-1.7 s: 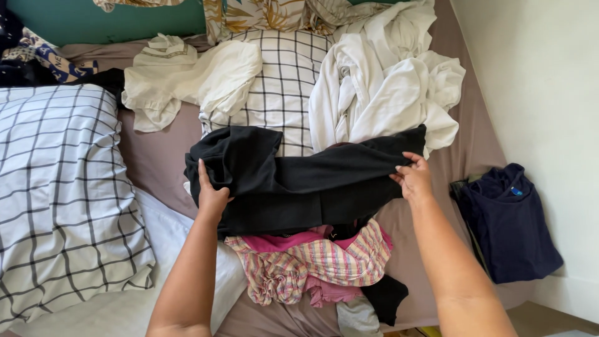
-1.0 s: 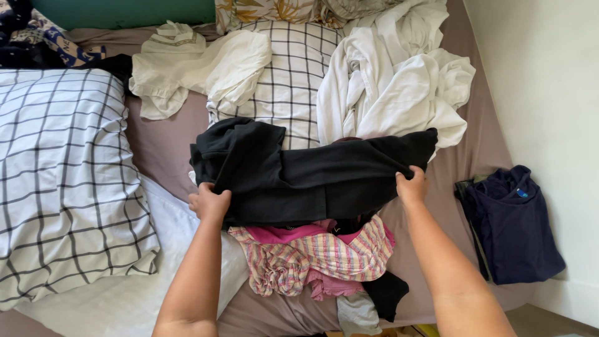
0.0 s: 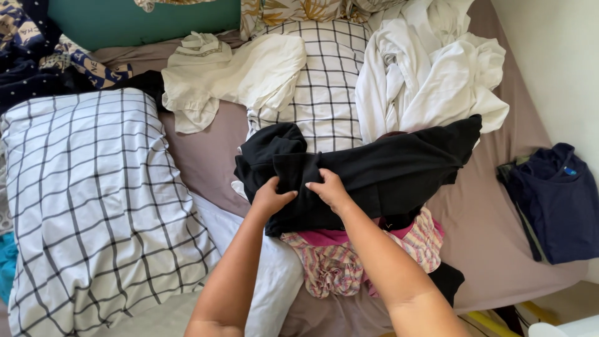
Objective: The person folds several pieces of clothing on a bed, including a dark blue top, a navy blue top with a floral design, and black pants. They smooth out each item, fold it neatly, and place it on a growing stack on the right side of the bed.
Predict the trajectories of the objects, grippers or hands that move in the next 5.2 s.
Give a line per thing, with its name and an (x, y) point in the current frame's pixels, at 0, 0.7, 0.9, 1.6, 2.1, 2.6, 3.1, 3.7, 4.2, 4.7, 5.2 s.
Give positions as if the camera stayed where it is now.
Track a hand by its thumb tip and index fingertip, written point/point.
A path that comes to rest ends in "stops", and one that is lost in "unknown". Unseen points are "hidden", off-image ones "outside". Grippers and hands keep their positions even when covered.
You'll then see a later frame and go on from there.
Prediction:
black hoodie with white drawstring: (351, 180) (341, 174) (337, 179) (342, 177) (347, 180) (344, 179) (331, 181) (333, 183) (363, 170) stops
left hand: (295, 194)/(277, 178) (309, 174)/(306, 161) (297, 168)/(293, 150) (246, 188)/(244, 191) (248, 187)/(261, 186) (235, 179)/(249, 175) (186, 196)/(183, 192) (213, 190)/(181, 160) (311, 202)/(332, 190) (272, 202)/(256, 193) (251, 195)/(244, 194)
right hand: (307, 184)/(311, 172) (327, 184)/(337, 181) (361, 172)/(371, 174) (327, 185)/(334, 174) (285, 192)/(284, 181) (288, 197)/(282, 180) (289, 205)/(281, 181) (258, 222)/(250, 198) (375, 175)/(343, 149) (347, 177)/(351, 163) (351, 188)/(352, 183)

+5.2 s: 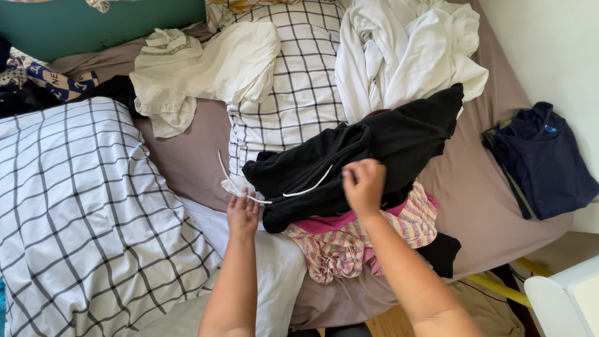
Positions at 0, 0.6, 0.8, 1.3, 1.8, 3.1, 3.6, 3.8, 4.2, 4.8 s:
left hand: (245, 192)/(238, 192) (283, 208)/(286, 199) (288, 192)/(280, 183) (284, 198)/(285, 191) (282, 196)/(277, 193) (262, 199)/(264, 201) (265, 198)/(260, 203) (264, 200)/(259, 204) (264, 199)/(262, 202) (267, 215)/(267, 214)
right hand: (347, 173)/(347, 168) (306, 197)/(308, 193) (299, 187)/(303, 184) (279, 187)/(268, 167) (291, 190)/(292, 188) (275, 195)/(262, 190) (301, 146)/(297, 138) (333, 136)/(329, 130) (280, 188)/(268, 186) (298, 187)/(302, 183)

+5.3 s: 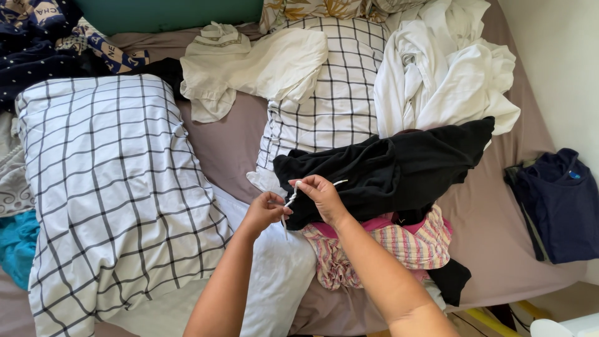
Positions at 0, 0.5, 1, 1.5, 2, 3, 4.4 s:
left hand: (285, 205)/(284, 203) (280, 182)/(287, 182) (295, 186)/(298, 184) (295, 185)/(297, 184) (300, 184)/(299, 183) (300, 184)/(292, 185) (295, 198)/(287, 199)
right hand: (300, 185)/(301, 186) (304, 186)/(303, 183) (302, 185)/(300, 184) (302, 185)/(298, 182) (303, 187)/(296, 184) (306, 195)/(309, 190) (313, 178)/(308, 176)

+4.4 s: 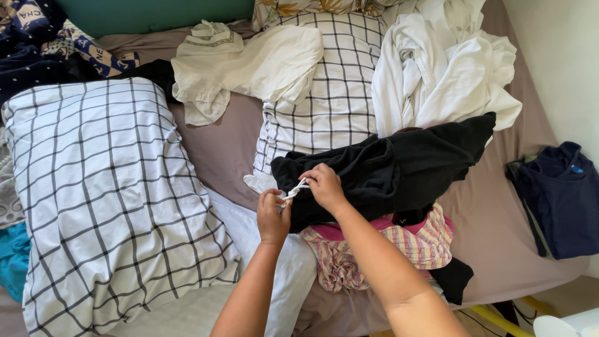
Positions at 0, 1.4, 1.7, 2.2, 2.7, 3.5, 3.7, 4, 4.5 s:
black hoodie with white drawstring: (381, 170) (375, 169) (376, 171) (413, 150) (416, 152) (407, 162) (399, 165) (419, 160) (405, 161)
left hand: (289, 201)/(281, 203) (271, 184)/(272, 173) (287, 176)/(282, 161) (413, 147)/(384, 128) (471, 167)/(455, 133) (401, 185)/(391, 145) (400, 188)/(392, 147) (399, 172)/(388, 142) (384, 177)/(363, 175)
right hand: (307, 180)/(302, 178) (326, 192)/(345, 167) (326, 195)/(333, 174) (447, 196)/(420, 150) (472, 179)/(470, 144) (453, 167)/(450, 159) (439, 171)/(433, 174) (434, 196)/(421, 205) (412, 193)/(386, 202)

